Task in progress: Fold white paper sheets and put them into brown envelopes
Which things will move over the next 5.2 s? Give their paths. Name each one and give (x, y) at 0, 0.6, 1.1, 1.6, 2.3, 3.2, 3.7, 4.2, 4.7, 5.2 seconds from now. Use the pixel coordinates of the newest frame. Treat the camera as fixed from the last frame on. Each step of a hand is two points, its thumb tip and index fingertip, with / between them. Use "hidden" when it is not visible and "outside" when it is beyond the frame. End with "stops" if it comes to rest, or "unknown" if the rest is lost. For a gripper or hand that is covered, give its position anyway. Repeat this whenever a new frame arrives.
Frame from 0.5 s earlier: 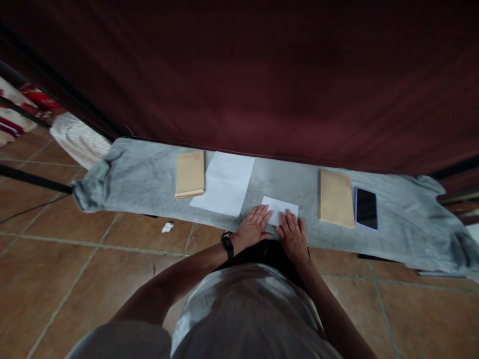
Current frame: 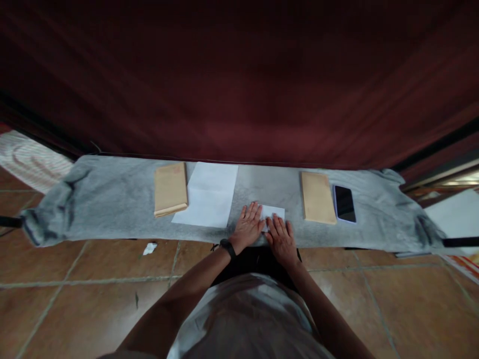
left hand: (263, 223)/(262, 208) (255, 221)/(252, 205) (256, 221)/(253, 205) (257, 223)/(254, 207) (262, 233)/(260, 216) (260, 244)/(259, 224) (259, 245)/(259, 224) (259, 245)/(259, 224) (262, 241)/(260, 222) (273, 227)/(271, 212)
right hand: (267, 235)/(268, 219) (269, 231)/(269, 219) (275, 214)/(273, 206) (275, 208)/(273, 203) (266, 222)/(268, 209) (261, 234)/(261, 219) (276, 240)/(278, 224) (264, 236)/(263, 221) (273, 235)/(274, 220) (273, 234)/(273, 220)

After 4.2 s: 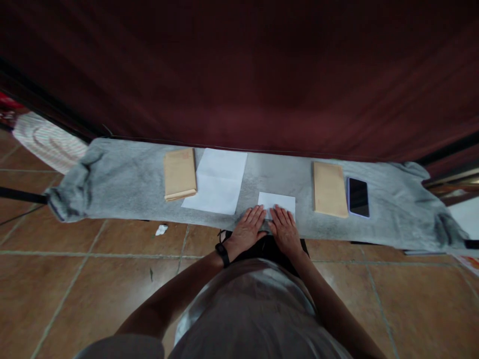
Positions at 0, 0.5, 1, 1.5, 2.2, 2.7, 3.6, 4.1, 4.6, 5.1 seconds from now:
left hand: (266, 233)/(266, 213) (268, 229)/(267, 211) (281, 217)/(279, 201) (264, 210)/(263, 196) (264, 204)/(260, 199) (271, 206)/(268, 204) (261, 205)/(263, 193) (282, 213)/(282, 199) (274, 212)/(275, 198) (271, 216)/(270, 201)
right hand: (270, 225)/(270, 210) (279, 225)/(281, 210) (279, 224)/(281, 210) (279, 224)/(281, 210) (274, 222)/(279, 208) (274, 220)/(280, 205) (290, 217)/(293, 205) (281, 219)/(282, 207) (279, 207)/(281, 195) (281, 209)/(287, 195)

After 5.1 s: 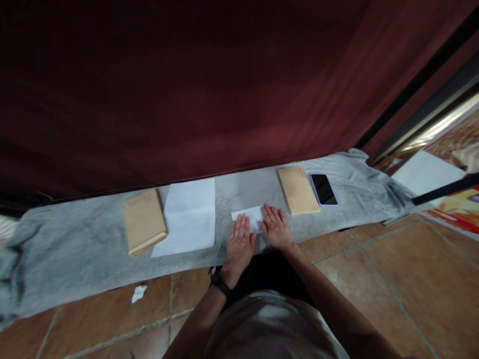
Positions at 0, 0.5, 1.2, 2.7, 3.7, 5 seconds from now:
left hand: (253, 235)/(248, 219) (258, 243)/(256, 226) (267, 222)/(266, 208) (249, 252)/(250, 233) (230, 225)/(243, 226) (240, 225)/(239, 217)
right hand: (261, 223)/(262, 208) (264, 234)/(261, 220) (267, 241)/(265, 227) (257, 218)/(252, 208) (257, 211)/(251, 213) (259, 231)/(257, 217)

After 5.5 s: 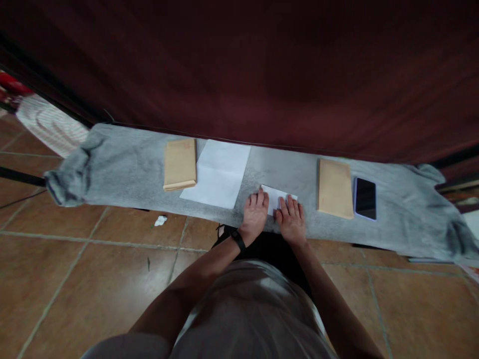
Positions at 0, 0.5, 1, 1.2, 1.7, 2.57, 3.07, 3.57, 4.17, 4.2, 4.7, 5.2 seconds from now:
brown envelope: (180, 163) (180, 163) (180, 163) (180, 163) (180, 163) (178, 161) (176, 164) (157, 177) (246, 199) (245, 200) (251, 207) (254, 209)
left hand: (263, 205)/(267, 194) (270, 212)/(276, 199) (261, 208)/(270, 196) (272, 205)/(273, 192) (270, 206)/(266, 189) (189, 179)/(179, 171) (173, 182)/(164, 183) (169, 191)/(162, 191) (267, 229)/(263, 222) (266, 229)/(261, 222) (268, 245)/(266, 247) (259, 230)/(277, 204)
right hand: (278, 212)/(281, 199) (278, 213)/(281, 199) (283, 216)/(292, 201) (283, 216)/(292, 201) (283, 216)/(291, 201) (283, 217)/(291, 202) (283, 217)/(292, 202) (283, 216)/(291, 202) (274, 220)/(270, 217) (275, 221)/(270, 219) (279, 221)/(275, 219) (282, 224)/(277, 221)

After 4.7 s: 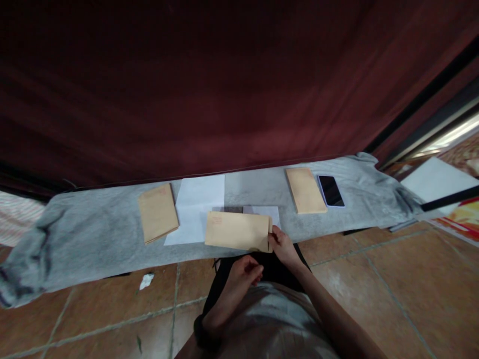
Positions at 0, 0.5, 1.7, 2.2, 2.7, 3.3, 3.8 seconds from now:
brown envelope: (238, 231) (241, 232) (252, 246) (252, 251) (248, 246) (221, 236) (220, 237)
left hand: (262, 264)/(262, 267) (252, 252)/(260, 221) (264, 264)/(280, 240) (265, 274)/(279, 248) (248, 261)/(262, 238) (230, 250)/(227, 220) (229, 250)/(225, 221)

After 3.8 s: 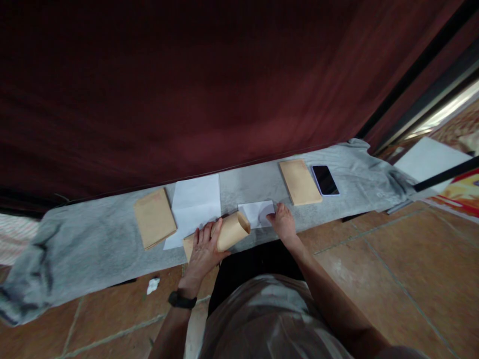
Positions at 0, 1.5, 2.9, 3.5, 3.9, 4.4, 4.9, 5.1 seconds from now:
folded white paper: (257, 214) (260, 223) (266, 220) hidden hidden hidden hidden hidden
brown envelope: (217, 236) (211, 241) (238, 232) (250, 217) (251, 208) (255, 199) (251, 203) (251, 204)
left hand: (228, 248)/(221, 220) (225, 249)/(216, 225) (243, 244)/(243, 218) (240, 231)/(237, 208) (261, 230)/(256, 227) (258, 221)/(253, 214) (246, 215)/(243, 205) (262, 201)/(261, 188)
right hand: (271, 216)/(275, 209) (277, 217)/(273, 220) (267, 226)/(266, 226) (271, 225)/(269, 224) (273, 222)/(271, 218) (278, 217)/(277, 214) (268, 225)/(262, 215) (268, 225)/(261, 214)

